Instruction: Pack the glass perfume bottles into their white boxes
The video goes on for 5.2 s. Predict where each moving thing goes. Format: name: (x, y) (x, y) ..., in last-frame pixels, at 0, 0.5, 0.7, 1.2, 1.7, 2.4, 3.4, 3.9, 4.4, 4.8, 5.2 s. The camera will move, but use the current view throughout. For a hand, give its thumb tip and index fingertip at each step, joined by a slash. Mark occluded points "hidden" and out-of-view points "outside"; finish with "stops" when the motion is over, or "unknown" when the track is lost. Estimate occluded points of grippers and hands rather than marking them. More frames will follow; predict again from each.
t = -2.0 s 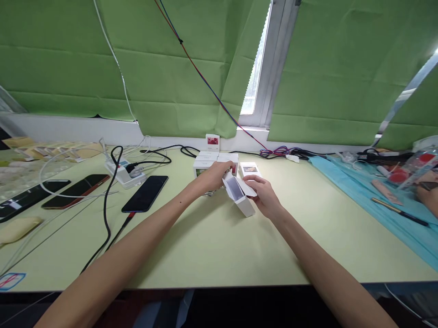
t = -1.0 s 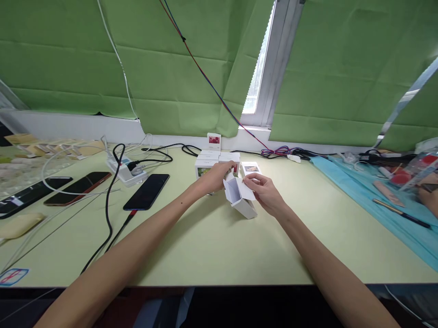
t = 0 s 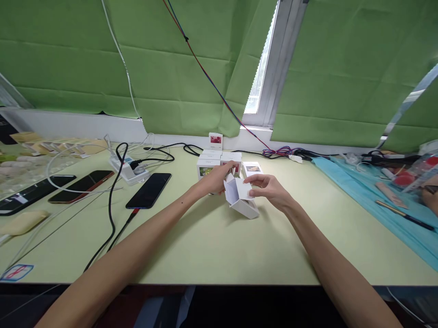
white cardboard perfume box: (243, 199) (242, 200) (242, 200) (245, 200) (256, 195) (256, 193) (251, 186) (252, 188) (251, 191) (250, 194) (250, 195)
glass perfume bottle with silver cap: (233, 173) (234, 174) (234, 175) (234, 175) (234, 178) (232, 174) (228, 174) (230, 176) (230, 179) (231, 181) (232, 183)
left hand: (228, 185)/(240, 171) (236, 184)/(239, 174) (238, 181)/(238, 176) (237, 182)/(239, 175) (234, 183)/(237, 175) (234, 173)/(234, 161) (231, 173)/(220, 166) (233, 174)/(223, 167) (234, 176)/(225, 172) (234, 179)/(226, 175) (235, 181)/(227, 176)
right hand: (247, 193)/(245, 184) (247, 209)/(244, 186) (243, 217)/(242, 187) (245, 218)/(245, 188) (257, 209)/(257, 184) (255, 205)/(258, 181) (248, 201)/(254, 179) (247, 201)/(253, 179) (246, 204)/(253, 181) stops

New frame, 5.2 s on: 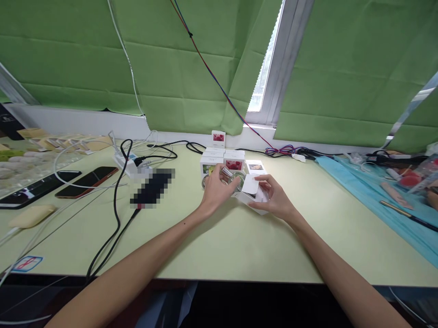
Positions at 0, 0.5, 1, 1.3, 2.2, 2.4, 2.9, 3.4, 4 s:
right hand: (249, 205)/(256, 182) (249, 205)/(255, 182) (249, 205)/(255, 181) (247, 205)/(254, 181) (240, 204)/(250, 175) (239, 204)/(250, 174) (237, 207)/(249, 174) (241, 204)/(249, 177) (242, 203)/(249, 177)

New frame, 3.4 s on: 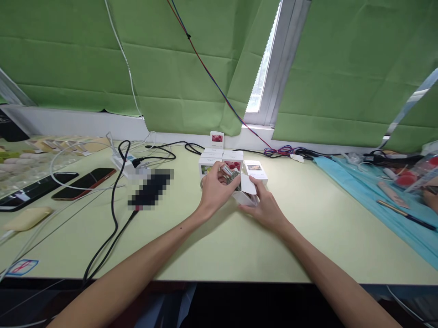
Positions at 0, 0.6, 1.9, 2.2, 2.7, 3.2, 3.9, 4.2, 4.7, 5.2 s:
glass perfume bottle with silver cap: (232, 177) (233, 177) (237, 180) (238, 181) stops
left hand: (240, 177)/(230, 173) (239, 173)/(232, 172) (238, 169)/(235, 174) (238, 169)/(234, 175) (235, 167)/(236, 174) (237, 169)/(237, 175) (239, 171)/(238, 177) (238, 171)/(238, 177) (236, 170)/(239, 177) (239, 174)/(241, 178)

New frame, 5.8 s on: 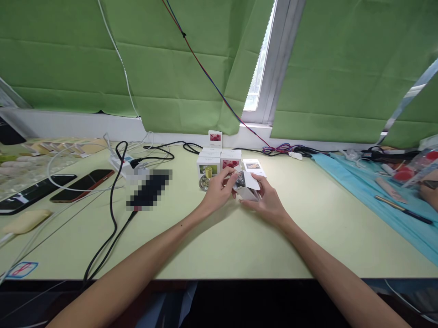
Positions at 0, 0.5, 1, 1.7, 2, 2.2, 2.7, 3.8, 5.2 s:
left hand: (240, 173)/(240, 179) (239, 173)/(240, 179) (239, 173)/(238, 180) (244, 180)/(245, 184) (243, 179)/(244, 184) (243, 179)/(243, 185) (243, 181)/(245, 186) (242, 181)/(240, 184) (246, 186)/(249, 183)

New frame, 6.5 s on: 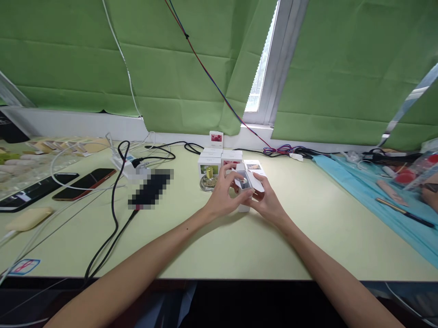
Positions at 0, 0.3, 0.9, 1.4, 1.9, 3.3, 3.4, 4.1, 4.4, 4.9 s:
left hand: (252, 191)/(245, 183) (251, 190)/(245, 177) (252, 190)/(243, 176) (251, 189)/(245, 179) (247, 185)/(245, 180) (247, 186)/(246, 176) (247, 186)/(247, 176) (247, 186)/(245, 175) (247, 185)/(241, 174) (247, 187)/(244, 178)
right hand: (241, 199)/(249, 175) (242, 196)/(250, 174) (243, 196)/(251, 173) (242, 196)/(251, 174) (242, 197)/(250, 173) (245, 195)/(261, 163) (244, 195)/(261, 163) (243, 195)/(246, 170) stops

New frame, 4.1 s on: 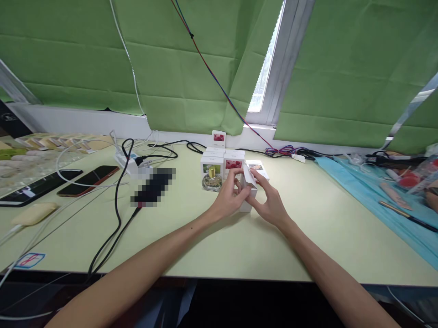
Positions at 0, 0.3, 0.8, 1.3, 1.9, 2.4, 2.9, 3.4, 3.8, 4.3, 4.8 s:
left hand: (250, 186)/(247, 174) (249, 185)/(243, 174) (249, 187)/(247, 178) (250, 188)/(247, 178) (251, 189)/(248, 179) (252, 190)/(248, 179) (252, 189)/(246, 178) (253, 191)/(247, 176) (253, 192)/(247, 176) (250, 187)/(245, 176) (243, 179)/(244, 175)
right hand: (245, 194)/(249, 170) (245, 195)/(246, 172) (247, 193)/(246, 171) (247, 193)/(246, 173) (248, 193)/(245, 174) (248, 192)/(246, 173) (248, 193)/(246, 172) (249, 193)/(246, 171) (249, 193)/(246, 172) (249, 190)/(245, 172) (250, 184)/(244, 172)

